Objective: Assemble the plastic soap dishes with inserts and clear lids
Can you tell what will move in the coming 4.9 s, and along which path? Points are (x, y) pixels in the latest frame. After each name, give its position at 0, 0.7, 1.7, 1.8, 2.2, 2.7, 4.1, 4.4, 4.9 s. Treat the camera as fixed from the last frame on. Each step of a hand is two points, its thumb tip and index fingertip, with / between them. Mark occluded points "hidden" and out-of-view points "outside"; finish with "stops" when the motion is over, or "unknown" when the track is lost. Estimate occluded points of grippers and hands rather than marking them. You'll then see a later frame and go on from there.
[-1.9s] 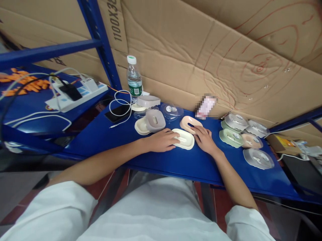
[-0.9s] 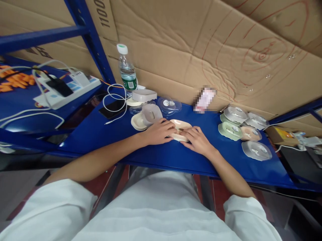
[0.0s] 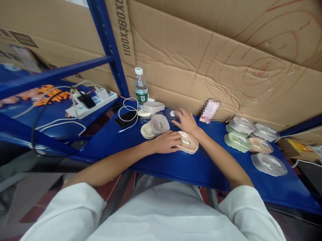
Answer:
peach soap dish insert: (187, 141) (186, 142) (184, 144) (184, 145) (183, 146) (185, 145) (199, 142) (237, 135) (248, 139)
clear plastic lid: (174, 115) (176, 113) (184, 142) (185, 143) (184, 143) (186, 144) (200, 139) (238, 132) (248, 136)
left hand: (180, 150)/(183, 146) (179, 150)/(184, 146) (180, 152)/(187, 136) (179, 154)/(187, 137) (179, 154)/(187, 137) (180, 155)/(187, 137) (186, 151)/(189, 132) (186, 155)/(191, 145) (179, 142)/(181, 140)
right hand: (173, 120)/(174, 112) (174, 117)/(179, 110) (186, 154)/(183, 140) (186, 154)/(182, 142) (186, 158)/(183, 143) (187, 157)/(181, 146) (203, 153)/(202, 138) (240, 144)/(242, 133) (215, 134)/(215, 124)

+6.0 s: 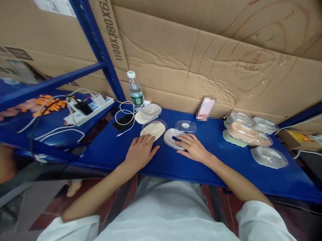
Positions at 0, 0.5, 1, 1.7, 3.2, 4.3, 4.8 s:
gray soap dish insert: (175, 139) (180, 137) (174, 141) (176, 138) (178, 131) (280, 146) (271, 142)
cream soap dish base: (152, 131) (165, 142) (173, 148) (176, 146) (178, 135) hidden hidden
clear plastic lid: (186, 127) (186, 127) (186, 127) (189, 126) (178, 128) (280, 143) (272, 139)
clear plastic lid: (159, 125) (159, 125) (159, 125) (159, 125) (159, 125) (168, 123) (172, 127)
left hand: (157, 146)/(156, 139) (162, 153)/(163, 148) (168, 151)/(178, 135) (169, 148)/(174, 128) (174, 137)/(174, 123) (166, 132)/(167, 124) (168, 136)/(172, 130)
right hand: (177, 152)/(174, 144) (183, 148)/(178, 142) (177, 152)/(173, 145) (193, 133)/(190, 125) (189, 133)/(191, 122) (298, 138)/(294, 138) unknown

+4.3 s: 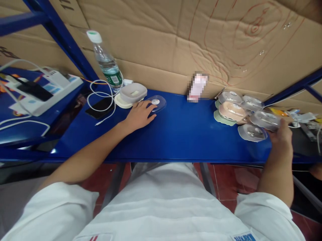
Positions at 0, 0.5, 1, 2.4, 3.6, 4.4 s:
gray soap dish insert: (266, 121) (260, 118) (253, 115) stops
clear plastic lid: (266, 118) (260, 115) (254, 112) stops
gray soap dish insert: (133, 93) (133, 93) (133, 93) (158, 105) (159, 112) (161, 116)
cream soap dish base: (123, 101) (123, 101) (123, 101) (133, 103) (159, 125) (162, 125)
clear plastic lid: (155, 104) (161, 108) (162, 111) (180, 107) (187, 108) (187, 108)
left hand: (155, 115)/(156, 106) (158, 119)/(162, 113) (158, 120)/(163, 116) (154, 117)/(155, 105) (151, 125)/(155, 116) (157, 128)/(159, 111)

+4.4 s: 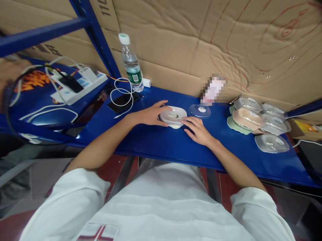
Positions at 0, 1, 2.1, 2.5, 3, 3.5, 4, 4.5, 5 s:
gray soap dish insert: (173, 116) (175, 115) (174, 115) (177, 119) (181, 121) stops
clear plastic lid: (200, 111) (200, 111) (196, 114) (195, 112) (181, 119) stops
left hand: (168, 127)/(172, 111) (169, 123)/(170, 115) (167, 125)/(170, 117) (172, 129)/(176, 107) (179, 131)/(181, 107) (177, 130)/(181, 112) (177, 131)/(181, 112) (174, 134)/(181, 112) (174, 131)/(180, 111)
right hand: (186, 130)/(179, 121) (184, 130)/(178, 121) (193, 120)/(194, 111) (195, 118)/(194, 110) (183, 128)/(180, 119) stops

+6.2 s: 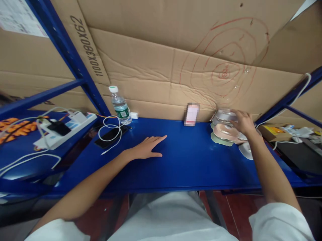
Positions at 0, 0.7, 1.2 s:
left hand: (163, 155)/(166, 136) (162, 155)/(165, 146) (156, 146)/(161, 149)
right hand: (230, 118)/(230, 112) (208, 124)/(204, 120) (218, 133)/(224, 121)

